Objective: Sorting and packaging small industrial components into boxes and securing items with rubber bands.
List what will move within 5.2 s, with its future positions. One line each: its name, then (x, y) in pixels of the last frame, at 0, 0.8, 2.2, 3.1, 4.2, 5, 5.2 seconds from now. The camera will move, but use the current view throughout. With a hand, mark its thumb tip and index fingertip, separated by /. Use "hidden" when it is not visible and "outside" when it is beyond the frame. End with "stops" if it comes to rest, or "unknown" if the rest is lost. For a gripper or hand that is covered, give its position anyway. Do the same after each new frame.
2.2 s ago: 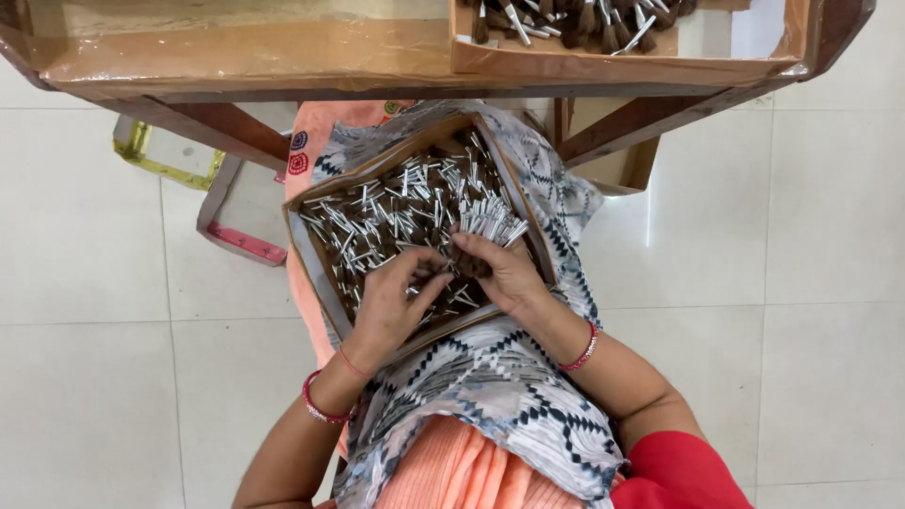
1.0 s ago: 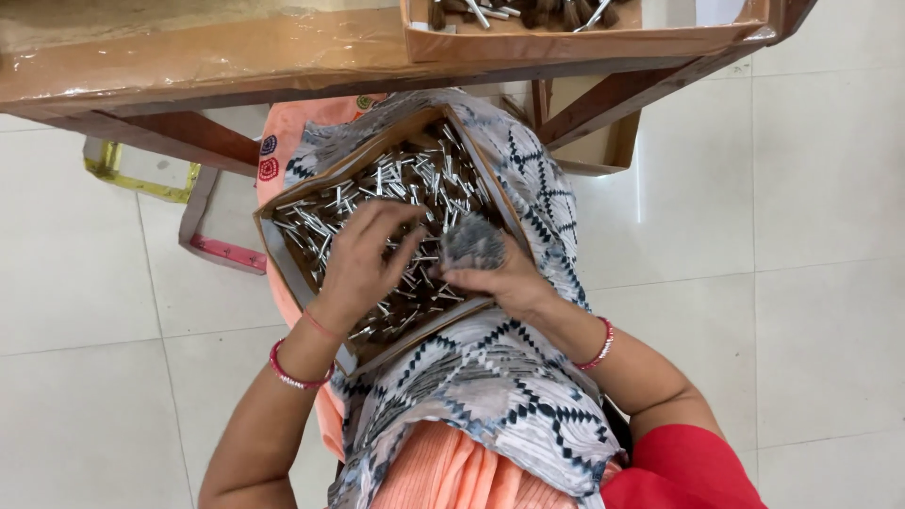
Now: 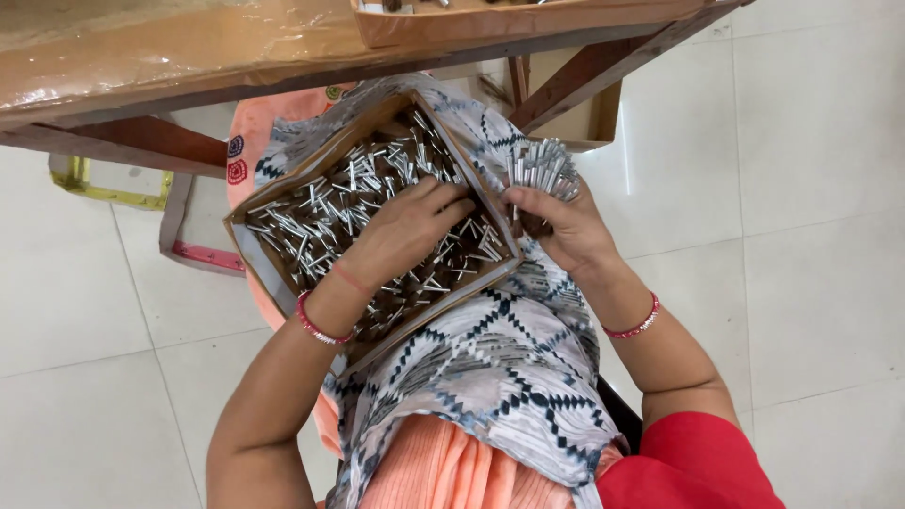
bundle of small brush heads: (540, 180) (460, 208) (437, 242) (435, 221) (440, 233) (429, 260) (434, 268)
left hand: (449, 223)/(469, 203) (432, 240)/(421, 222) (416, 229)/(409, 192) (417, 265)/(431, 243) (413, 274)/(414, 203) (420, 306)/(443, 226) (427, 314)/(444, 244)
right hand: (514, 197)/(511, 178) (433, 227)/(441, 196) (425, 275)/(421, 239) (439, 222)/(428, 224) (417, 251)/(415, 217) (409, 283)/(399, 251) (411, 290)/(401, 259)

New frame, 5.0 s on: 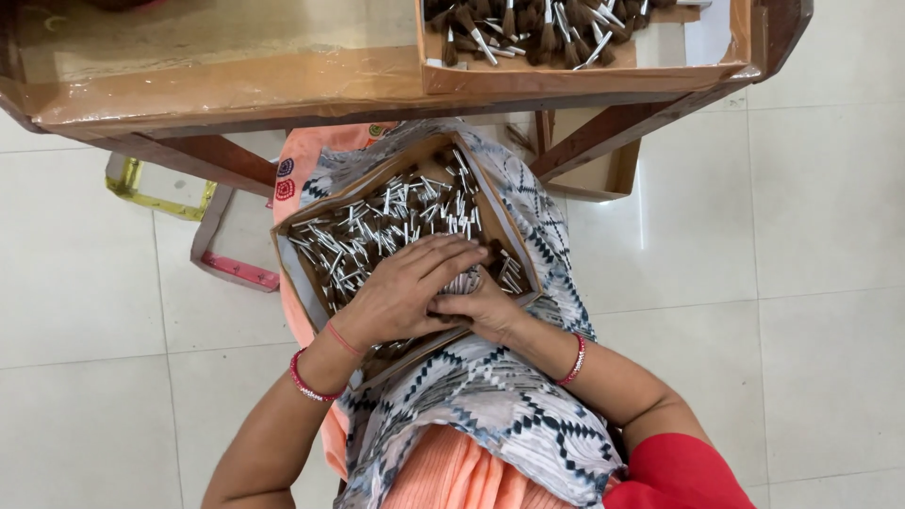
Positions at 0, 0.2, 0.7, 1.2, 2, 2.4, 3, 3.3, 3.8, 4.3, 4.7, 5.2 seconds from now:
bundle of small brush heads: (462, 280) (465, 287) (473, 294) (499, 256) (484, 243) (474, 250) (473, 248) (468, 255) (465, 249) (463, 290) (582, 225) (587, 216)
left hand: (453, 321)/(483, 248) (458, 330)/(481, 265) (468, 325)/(489, 275) (458, 199)/(446, 178) (443, 291)/(444, 285) (440, 277)/(441, 268) (432, 280)/(427, 261) (429, 267)/(420, 242) (444, 294)/(451, 271) (454, 329)/(475, 268) (510, 273)/(519, 243) (502, 273)/(512, 265)
right hand: (438, 301)/(430, 270) (439, 308)/(431, 278) (451, 318)/(441, 290) (482, 265)/(481, 248) (470, 248)/(462, 245) (461, 258)/(456, 251) (456, 262)/(457, 241) (443, 281)/(446, 246) (457, 268)/(449, 258) (440, 311)/(429, 274) (552, 246)/(556, 210) (563, 234)/(565, 209)

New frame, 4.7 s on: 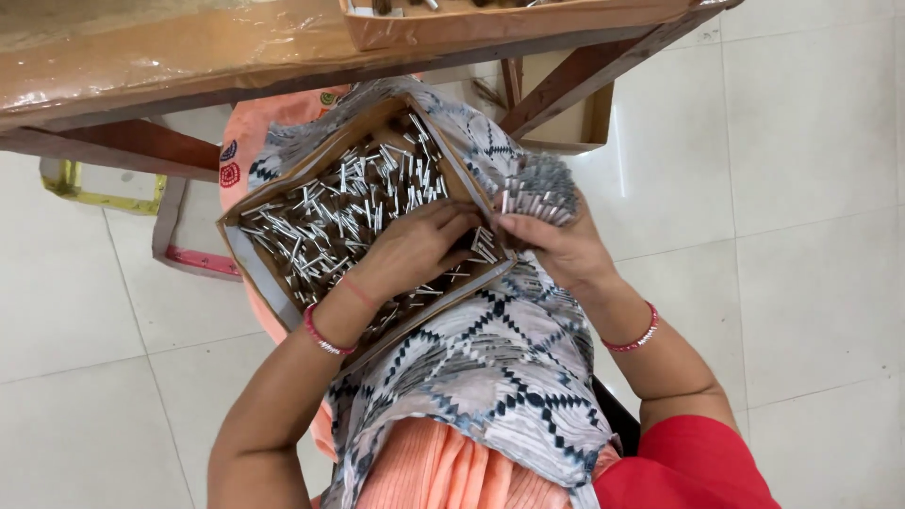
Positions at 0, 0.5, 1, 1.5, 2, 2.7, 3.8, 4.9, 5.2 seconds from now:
bundle of small brush heads: (536, 198) (542, 188) (455, 212) (446, 207) (429, 224) (423, 233) (432, 304) (427, 242) (445, 231)
left hand: (467, 254)/(475, 221) (461, 254)/(471, 245) (410, 232)/(398, 220) (381, 256)/(376, 237) (385, 234)/(373, 207) (421, 295)/(385, 208) (432, 332)/(442, 283) (377, 265)/(377, 256) (376, 273)/(371, 256)
right hand: (506, 224)/(508, 183) (517, 209)/(519, 181) (434, 233)/(441, 201) (428, 219)/(428, 204) (411, 249)/(408, 222) (413, 253)/(402, 227) (423, 314)/(410, 299) (420, 249)/(414, 244) (429, 244)/(425, 240)

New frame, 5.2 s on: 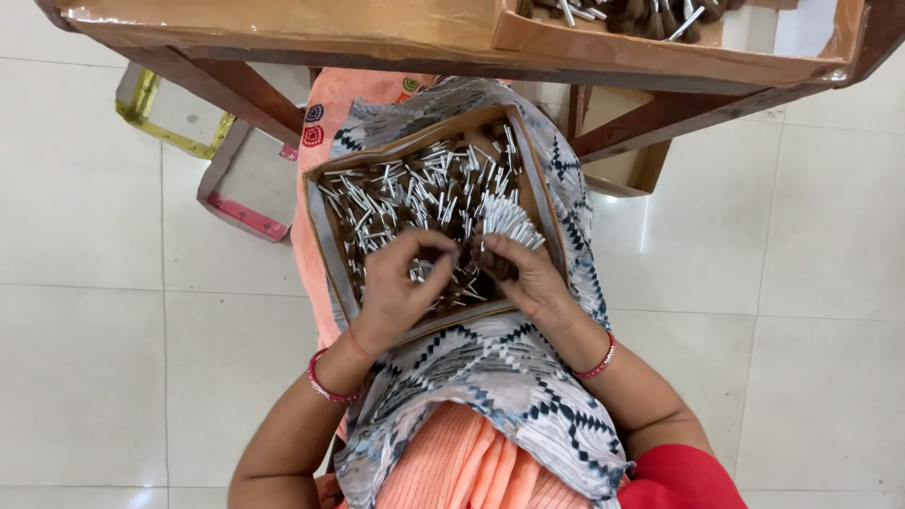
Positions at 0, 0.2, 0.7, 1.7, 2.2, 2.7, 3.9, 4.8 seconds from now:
bundle of small brush heads: (506, 233) (507, 228) (527, 222) (546, 219) (520, 227) (496, 224) (509, 204) (493, 220)
left hand: (449, 258)/(448, 241) (463, 248)/(458, 220) (442, 229)/(426, 212) (424, 204)/(448, 184) (442, 216)/(455, 198) (477, 278)/(488, 253) (482, 259)/(472, 243) (435, 204)/(440, 188)
right hand: (490, 243)/(483, 239) (490, 237)/(492, 219) (504, 233)/(509, 214) (517, 234)/(526, 213) (498, 237)/(505, 216) (482, 236)/(482, 221) (494, 215)/(493, 200) (472, 241)/(475, 213)

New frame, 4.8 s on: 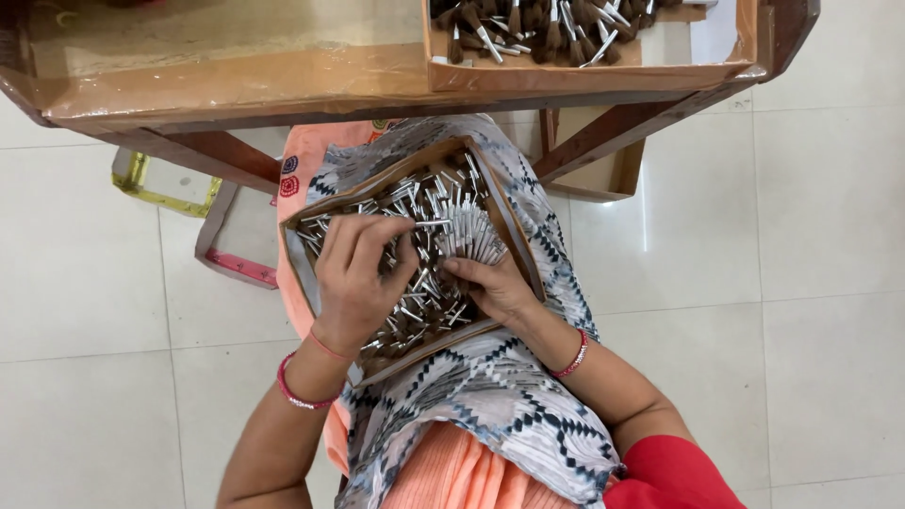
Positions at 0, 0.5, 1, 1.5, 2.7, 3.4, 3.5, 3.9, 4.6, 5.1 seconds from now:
bundle of small brush heads: (470, 243) (465, 249) (464, 262) (460, 263) (464, 274) (500, 231) (527, 206) (509, 208) (459, 228) (466, 224)
rubber band: hidden hidden hidden hidden outside outside outside (400, 196) (422, 234) (466, 262)
left hand: (402, 236)/(404, 221) (465, 302)/(454, 202) (461, 304)/(476, 232) (455, 304)/(470, 221) (464, 318)/(476, 264) outside outside (402, 208)/(407, 180) (450, 298)/(395, 213) (477, 269)/(431, 185)
right hand: (451, 266)/(452, 238) (445, 271)/(444, 237) (443, 276)/(441, 242) (440, 283)/(434, 249) (451, 289)/(437, 251) (471, 262)/(480, 205) (486, 231)/(496, 183) (481, 245)/(483, 173) (441, 255)/(448, 198) (442, 252)/(454, 196)

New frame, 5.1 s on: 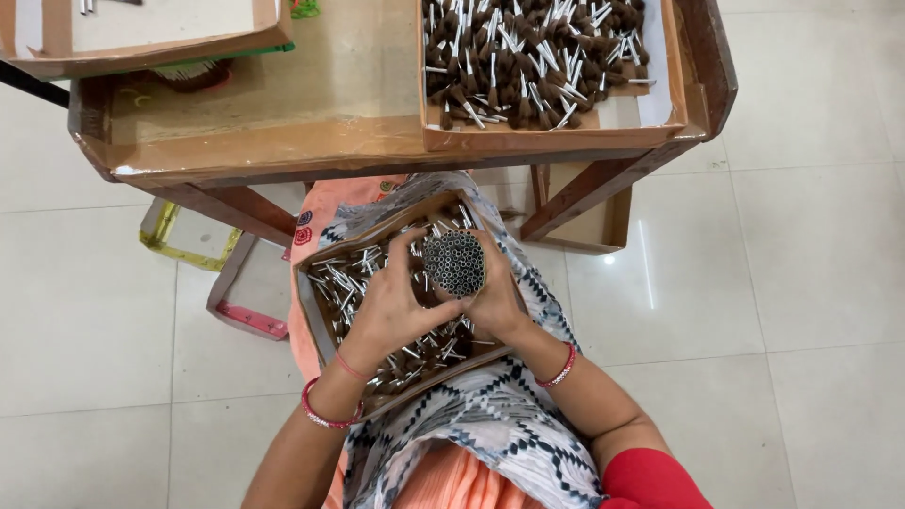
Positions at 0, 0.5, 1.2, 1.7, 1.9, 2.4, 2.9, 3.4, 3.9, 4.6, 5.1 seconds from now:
bundle of small brush heads: (454, 264) (456, 260) (452, 285) (444, 277) (446, 278) (393, 175) (347, 91) (354, 84) (383, 73) (412, 54) (414, 30)
cardboard tray full of brush heads: (549, 64) (549, 64) (549, 64) (549, 64) (549, 64) (549, 64) (549, 64) (549, 64) (561, 67) (584, 125) (574, 108)
rubber band: (452, 296) (452, 293) (450, 301) (438, 288) (421, 259) (380, 188) (341, 119) (363, 105) (388, 90) hidden hidden
left hand: (464, 304)/(424, 231) (422, 289)/(414, 241) (445, 336)/(464, 266) (440, 321)/(457, 263) (438, 323)/(454, 264) (409, 241)/(388, 141) (362, 142)/(299, 75) (389, 103)/(337, 28) (409, 101)/(376, 10) outside (430, 53)/(424, 8)
right hand: (434, 290)/(444, 241) (435, 295)/(444, 244) (427, 312)/(429, 252) (423, 299)/(416, 252) (425, 305)/(413, 271) (388, 213)/(382, 146) (377, 126)/(370, 70) (661, 63)/(711, 12) (682, 110)/(696, 107) (717, 166)/(714, 147) (696, 156)/(694, 134)

